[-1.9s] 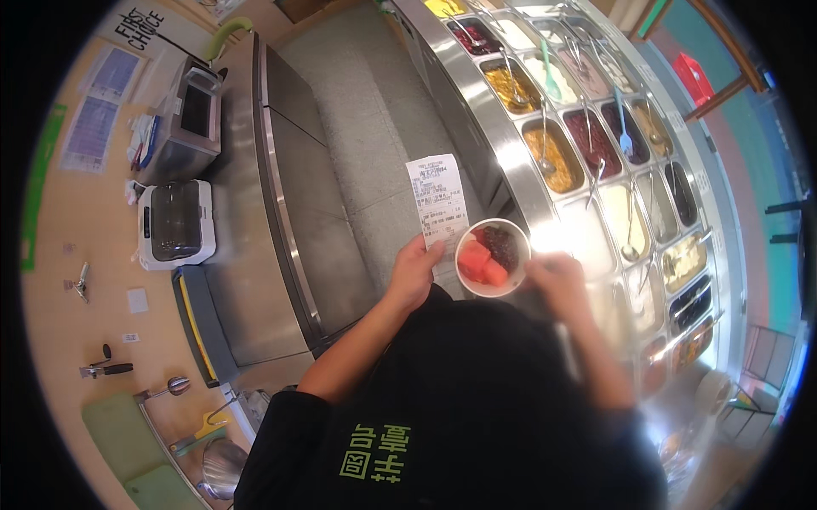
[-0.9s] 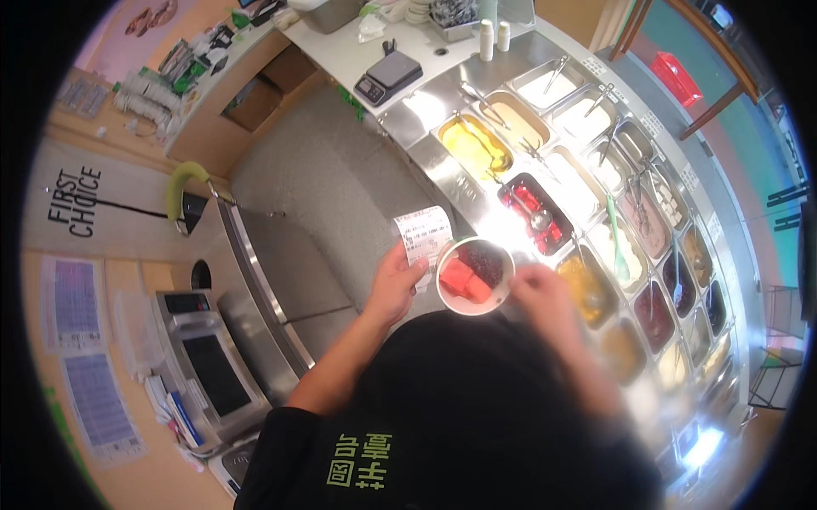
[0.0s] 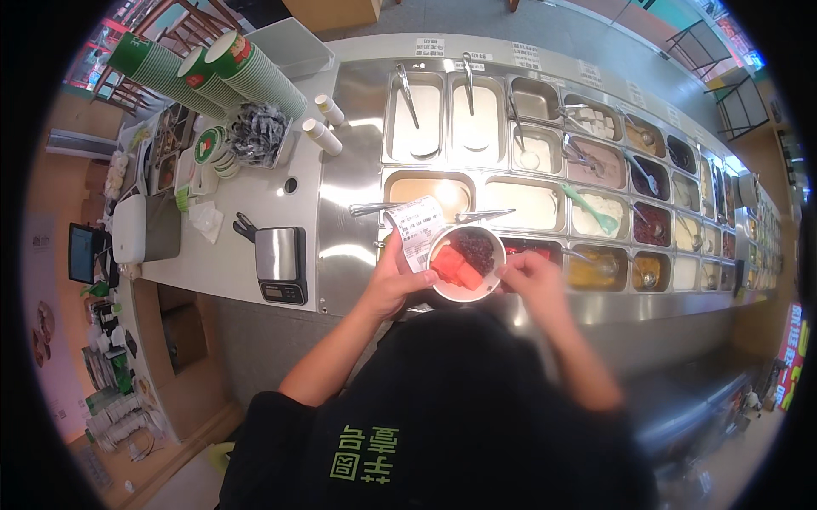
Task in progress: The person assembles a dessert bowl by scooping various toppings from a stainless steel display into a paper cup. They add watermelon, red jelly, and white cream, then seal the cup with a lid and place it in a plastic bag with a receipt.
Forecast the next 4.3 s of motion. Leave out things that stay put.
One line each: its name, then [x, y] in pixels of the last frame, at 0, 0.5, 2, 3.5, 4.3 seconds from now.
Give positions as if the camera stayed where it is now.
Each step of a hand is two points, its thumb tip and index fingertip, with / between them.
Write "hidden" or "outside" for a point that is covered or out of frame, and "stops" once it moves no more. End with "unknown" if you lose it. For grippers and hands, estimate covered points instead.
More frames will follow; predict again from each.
paper dessert cup: [466, 263] [425, 239] [402, 200] [457, 137] [467, 122]
printed paper receipt: [416, 229] [383, 199] [372, 174] [419, 133] [433, 117]
long steel ladle: [470, 92] [470, 92] [478, 88] [535, 71] [506, 92]
left hand: [435, 277]/[422, 218] [388, 244]/[394, 189] [376, 201]/[373, 180] [436, 142]/[429, 129] [448, 126]/[444, 115]
right hand: [503, 268]/[502, 270] [465, 249]/[466, 251] [474, 93]/[482, 94] [565, 56]/[561, 62] [517, 116]/[513, 100]

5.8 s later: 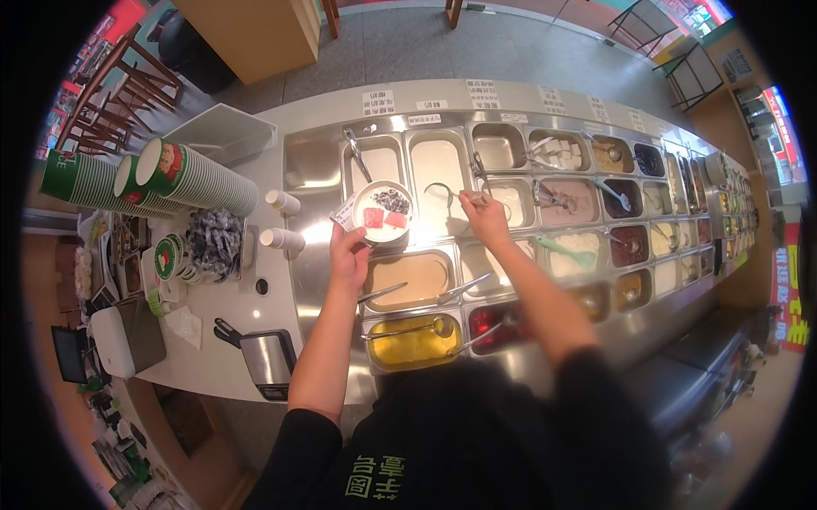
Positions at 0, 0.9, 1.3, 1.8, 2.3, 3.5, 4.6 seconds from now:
paper dessert cup: hidden [416, 210] [431, 202] [428, 196] [417, 205] [290, 377] [280, 352]
printed paper receipt: hidden [375, 208] [394, 196] [387, 191] [376, 206] [255, 390] [227, 358]
long steel ladle: [470, 200] [510, 159] [498, 175] [487, 220] [503, 165] [418, 169] [418, 169]
right hand: [463, 198]/[464, 196] [557, 134]/[548, 137] [525, 171]/[520, 169] [496, 246]/[496, 233] [539, 155]/[528, 160] [302, 371]/[311, 368] [298, 356]/[304, 355]

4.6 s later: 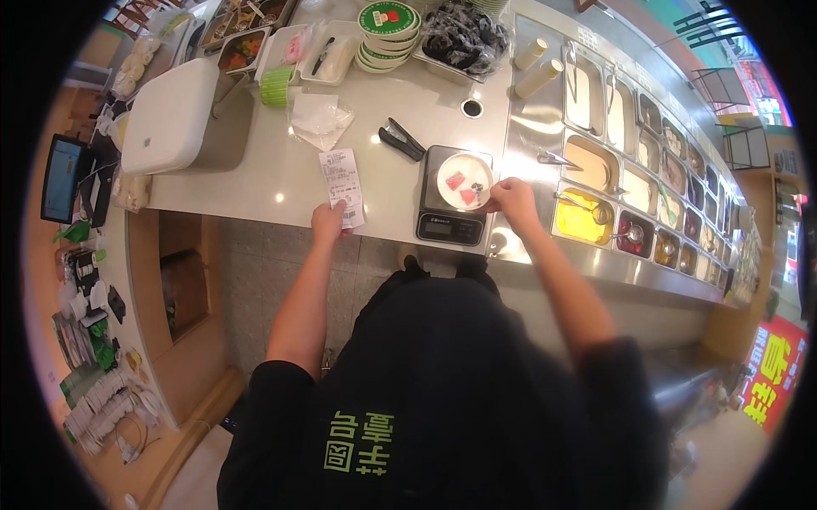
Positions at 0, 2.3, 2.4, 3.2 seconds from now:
paper dessert cup: [463, 181] [322, 184] [317, 185] [313, 187]
printed paper receipt: [341, 186] [289, 176] stops
left hand: [343, 201]/[346, 210] [301, 200]/[288, 210] [304, 201]/[293, 211] [279, 263]/[272, 269]
right hand: [493, 189]/[493, 192] [359, 192]/[363, 195] [353, 193]/[358, 195] [374, 103]/[379, 100]

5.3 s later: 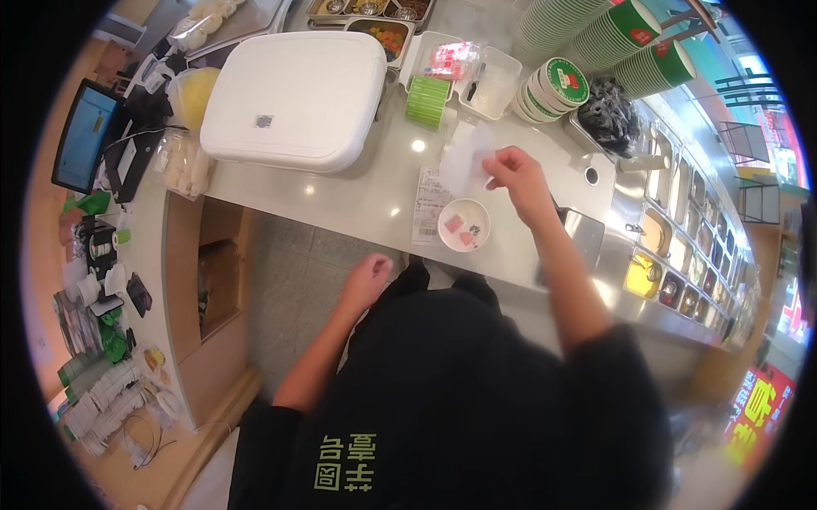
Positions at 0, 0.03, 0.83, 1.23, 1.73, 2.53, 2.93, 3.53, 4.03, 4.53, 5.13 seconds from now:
round translucent sealing sheet: [465, 163] [462, 172] [459, 223] [458, 223] [461, 228] hidden hidden hidden hidden hidden hidden
green printed cup lid: [566, 80] [566, 80] [566, 80] [566, 80] [562, 74] [468, 225] [463, 223] [461, 225] [465, 223] stops
left hand: [387, 266]/[382, 266] [395, 255]/[392, 253] [432, 218]/[431, 220] [434, 217]/[432, 219] [435, 221]/[432, 224] [435, 218]/[436, 220] [434, 215]/[437, 220] [438, 219]/[437, 217] [433, 223]/[424, 217] [431, 292]/[425, 282] [489, 261]/[499, 237]
right hand: [492, 156]/[495, 160] [482, 174]/[484, 177] [486, 228]/[490, 234] [528, 176]/[539, 169] [540, 76]/[582, 81] [450, 247]/[479, 216] [445, 245]/[469, 211] [441, 247]/[465, 213] [450, 247]/[473, 215] [492, 338]/[493, 328] [472, 373]/[476, 367]

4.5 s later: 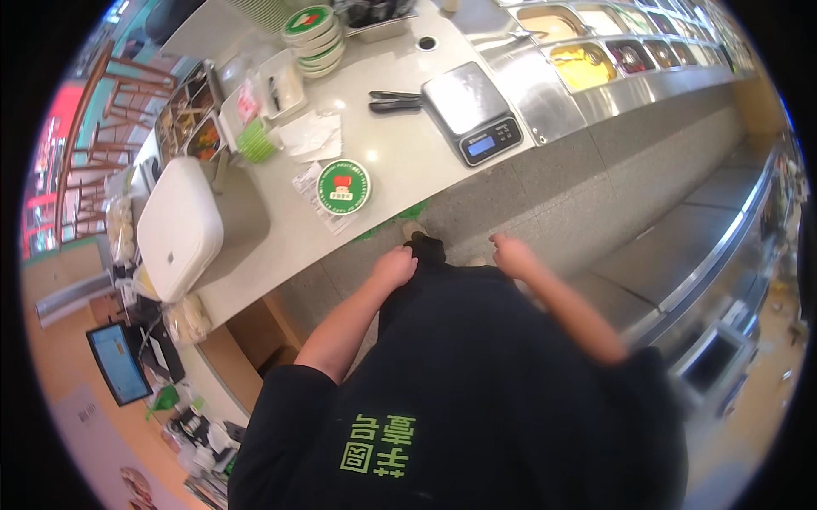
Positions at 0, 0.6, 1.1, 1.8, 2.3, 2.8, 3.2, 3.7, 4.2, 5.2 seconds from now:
clear plastic bag: hidden hidden hidden [453, 267] [368, 294] [313, 314] [311, 303] [306, 296] [293, 285] [289, 247]
left hand: [415, 257]/[406, 253] [451, 188]/[439, 163] [429, 179]/[426, 173] [430, 293]/[425, 292] [361, 314]/[356, 302] [292, 309]/[300, 313] [294, 294]/[304, 291] [297, 288]/[291, 292] [298, 294]/[302, 293] [274, 253]/[270, 265]
right hand: [499, 248]/[495, 238] [523, 292]/[525, 284] [518, 308]/[516, 301] [448, 261]/[436, 263] [372, 303]/[375, 297] [341, 286]/[349, 286] [337, 301]/[340, 284] [326, 296]/[331, 293] [280, 312]/[269, 302] [356, 210]/[330, 169]

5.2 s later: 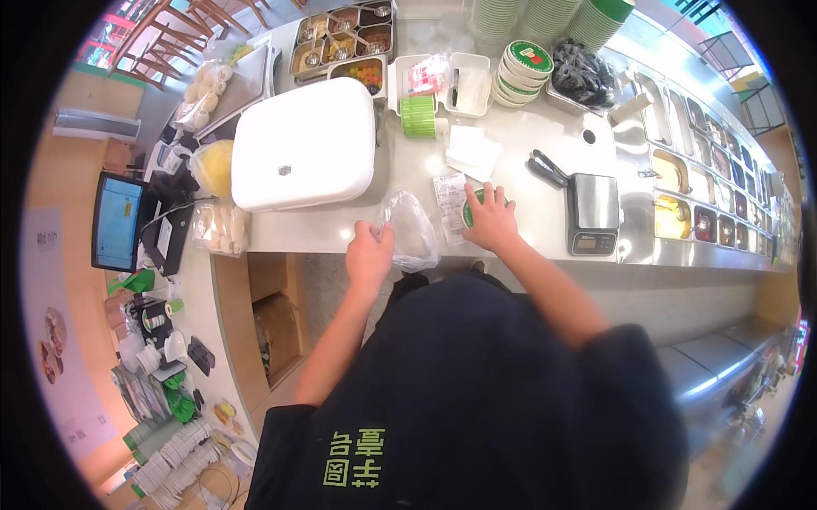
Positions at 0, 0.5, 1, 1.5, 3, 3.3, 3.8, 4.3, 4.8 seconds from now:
paper dessert cup: [483, 210] [441, 200] [418, 230] [427, 212] stops
green printed cup lid: [485, 209] [455, 200] [421, 229] [426, 214] stops
clear plastic bag: [408, 231] [416, 218] [416, 238] [419, 230] [424, 195] [439, 187] stops
left hand: [390, 226]/[374, 233] [402, 216]/[394, 223] [396, 227]/[402, 234] [422, 234]/[420, 235] [363, 214]/[361, 204] [356, 211]/[351, 203] [402, 224]/[396, 223] [423, 206]/[414, 206] [403, 214]/[395, 214]
right hand: [471, 232]/[472, 185] [447, 228]/[443, 163] [419, 249]/[404, 208] [422, 229]/[446, 197] [460, 220]/[465, 224] [541, 131]/[547, 136] [586, 80]/[591, 83] [586, 84]/[581, 81] [602, 66]/[598, 70]

